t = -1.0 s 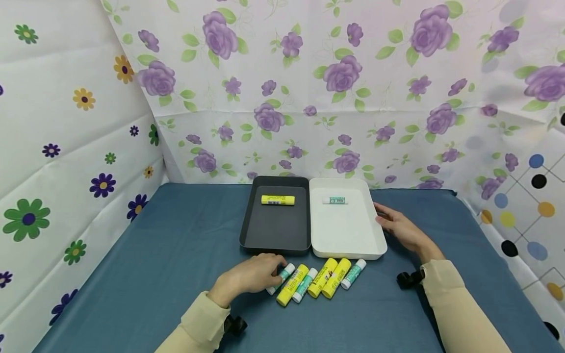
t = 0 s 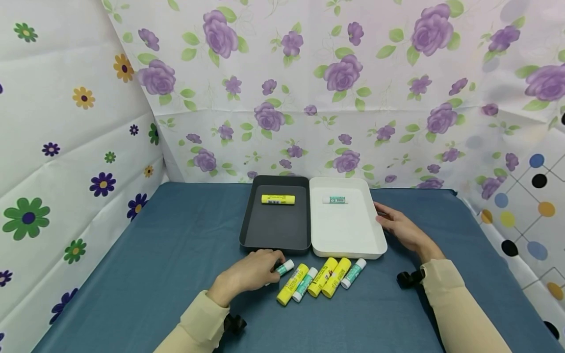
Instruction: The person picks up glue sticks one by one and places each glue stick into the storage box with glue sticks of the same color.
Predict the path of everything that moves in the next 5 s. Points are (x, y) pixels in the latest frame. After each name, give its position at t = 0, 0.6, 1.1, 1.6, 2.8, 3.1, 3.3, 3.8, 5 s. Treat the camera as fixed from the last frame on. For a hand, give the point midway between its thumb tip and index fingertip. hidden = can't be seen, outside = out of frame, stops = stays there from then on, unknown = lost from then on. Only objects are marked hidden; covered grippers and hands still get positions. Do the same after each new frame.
white and green glue stick: (282, 271) (287, 262) (295, 253) (302, 247) (320, 229) (326, 225) (331, 218) (336, 210) (343, 201)
left hand: (280, 268) (285, 259) (292, 250) (300, 245) (316, 227) (321, 223) (326, 217) (331, 209) (339, 201)

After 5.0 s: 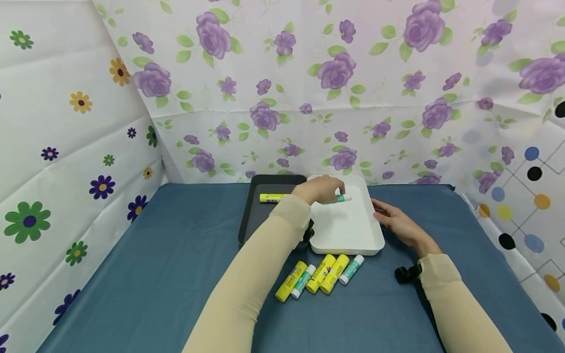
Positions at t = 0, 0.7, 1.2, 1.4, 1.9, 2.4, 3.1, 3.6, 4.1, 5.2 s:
left hand: (336, 198) (338, 196) (333, 200) (333, 201) (334, 200) (333, 197) (326, 199) (328, 205) (317, 220) (288, 261)

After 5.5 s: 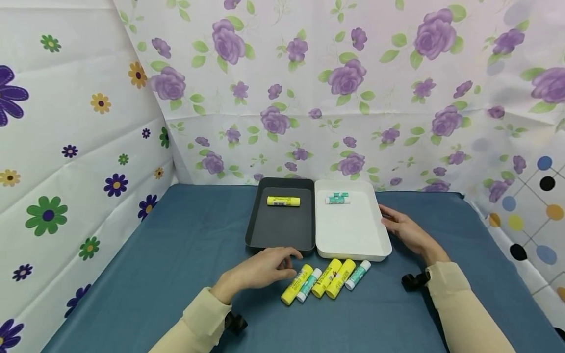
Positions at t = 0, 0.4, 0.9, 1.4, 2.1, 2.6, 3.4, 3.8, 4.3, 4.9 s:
yellow glue stick: (297, 284) (297, 284) (297, 284) (297, 284) (292, 279) (286, 277) (286, 277) (286, 276) (289, 272) (291, 264)
left hand: (295, 265) (298, 270) (299, 273) (300, 277) (296, 272) (288, 269) (288, 269) (288, 269) (289, 264) (290, 258)

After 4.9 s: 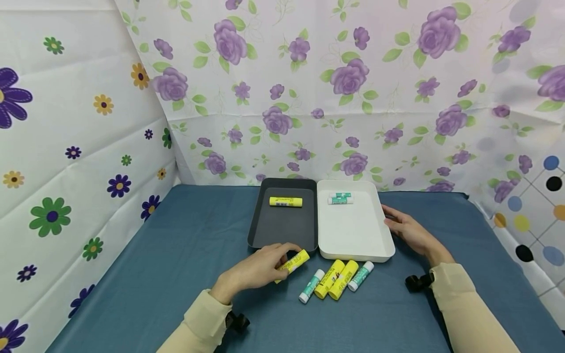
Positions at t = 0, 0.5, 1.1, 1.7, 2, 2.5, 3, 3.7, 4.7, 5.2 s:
yellow glue stick: (293, 265) (293, 255) (290, 234) (285, 205) (285, 205) (286, 206) (286, 209) stops
left hand: (293, 259) (293, 247) (290, 227) (285, 200) (286, 201) (285, 204) stops

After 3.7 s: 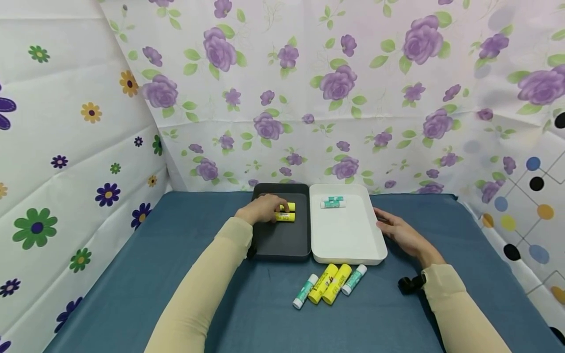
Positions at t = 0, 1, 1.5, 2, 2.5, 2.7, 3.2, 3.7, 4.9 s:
left hand: (279, 214) (279, 211) (279, 211) (282, 212) (280, 227) (279, 234) (284, 246) (292, 260) (308, 285)

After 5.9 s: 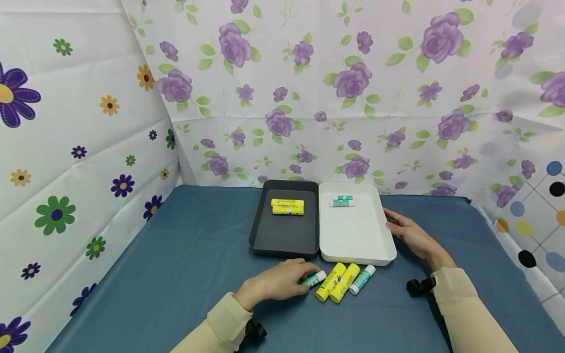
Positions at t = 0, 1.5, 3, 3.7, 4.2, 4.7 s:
white and green glue stick: (313, 281) (318, 269) (334, 217) (338, 204) (343, 199) (348, 203)
left hand: (312, 278) (317, 265) (331, 215) (335, 202) (339, 198) (344, 201)

